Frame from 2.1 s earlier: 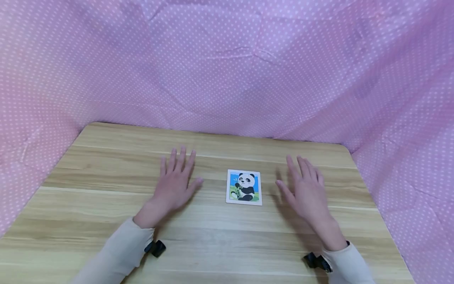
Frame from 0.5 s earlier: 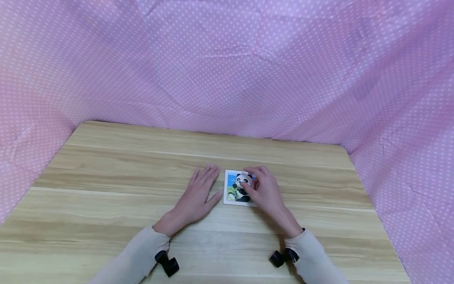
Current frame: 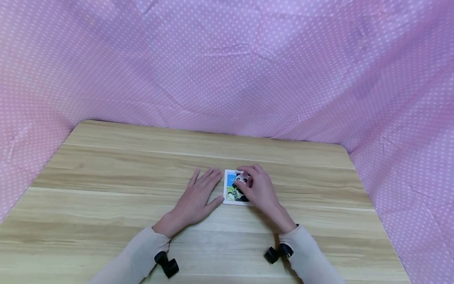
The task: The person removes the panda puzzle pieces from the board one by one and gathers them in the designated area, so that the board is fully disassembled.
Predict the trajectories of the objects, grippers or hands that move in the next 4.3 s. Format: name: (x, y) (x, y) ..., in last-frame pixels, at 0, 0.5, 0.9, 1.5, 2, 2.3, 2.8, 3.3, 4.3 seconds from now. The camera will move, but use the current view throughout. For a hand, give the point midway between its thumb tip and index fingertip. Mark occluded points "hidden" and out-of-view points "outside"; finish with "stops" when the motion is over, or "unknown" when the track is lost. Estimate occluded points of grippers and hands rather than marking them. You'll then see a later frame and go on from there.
left hand: (221, 187) (222, 188) (224, 189) (226, 191) (227, 191) (227, 191) stops
right hand: (234, 178) (234, 178) (233, 179) (243, 179) (251, 181) stops

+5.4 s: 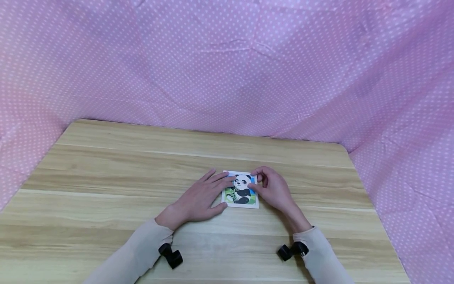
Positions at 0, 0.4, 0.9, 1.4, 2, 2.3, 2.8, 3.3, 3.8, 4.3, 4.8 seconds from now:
puzzle piece with panda ear and blue sky: (250, 179) (250, 179) (250, 179) (250, 179) (251, 180) (251, 180) (251, 179) (251, 179) (252, 177) (259, 177) (269, 176)
right hand: (250, 182) (250, 182) (251, 182) (250, 182) (249, 181) (249, 182) (249, 181) (251, 179) (254, 175) (261, 172) (272, 172)

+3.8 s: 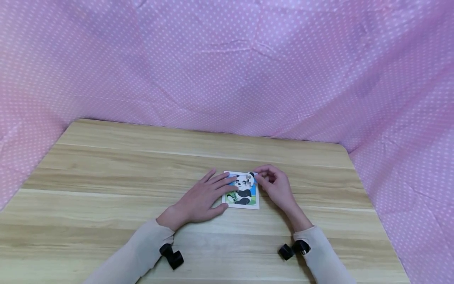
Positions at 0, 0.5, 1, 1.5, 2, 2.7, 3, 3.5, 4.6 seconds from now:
puzzle piece with panda ear and blue sky: (252, 177) (259, 176) (269, 176) (281, 177) (288, 176) (292, 176) stops
right hand: (254, 175) (261, 172) (272, 171) (284, 172) (291, 172) (296, 173) (297, 173) stops

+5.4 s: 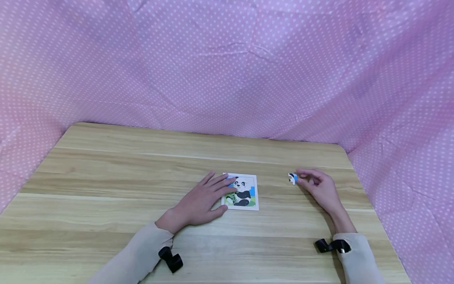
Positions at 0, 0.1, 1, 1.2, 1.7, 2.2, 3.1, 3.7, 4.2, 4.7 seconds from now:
right hand: (297, 177) (297, 177) (282, 179) (278, 180) (270, 184) (263, 186) (252, 193) stops

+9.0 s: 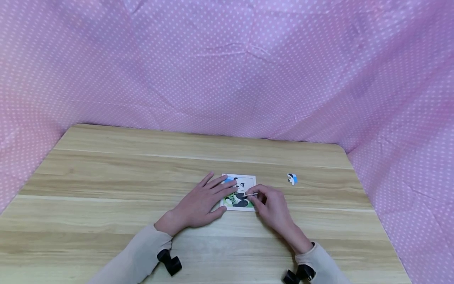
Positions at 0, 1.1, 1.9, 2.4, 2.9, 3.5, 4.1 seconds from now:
puzzle piece with panda shoulder: (251, 194) (254, 187) (266, 185) (283, 189) (293, 190) (295, 193) (294, 194)
right hand: (246, 198) (253, 188) (268, 187) (286, 190) (296, 190) (298, 192) (297, 193)

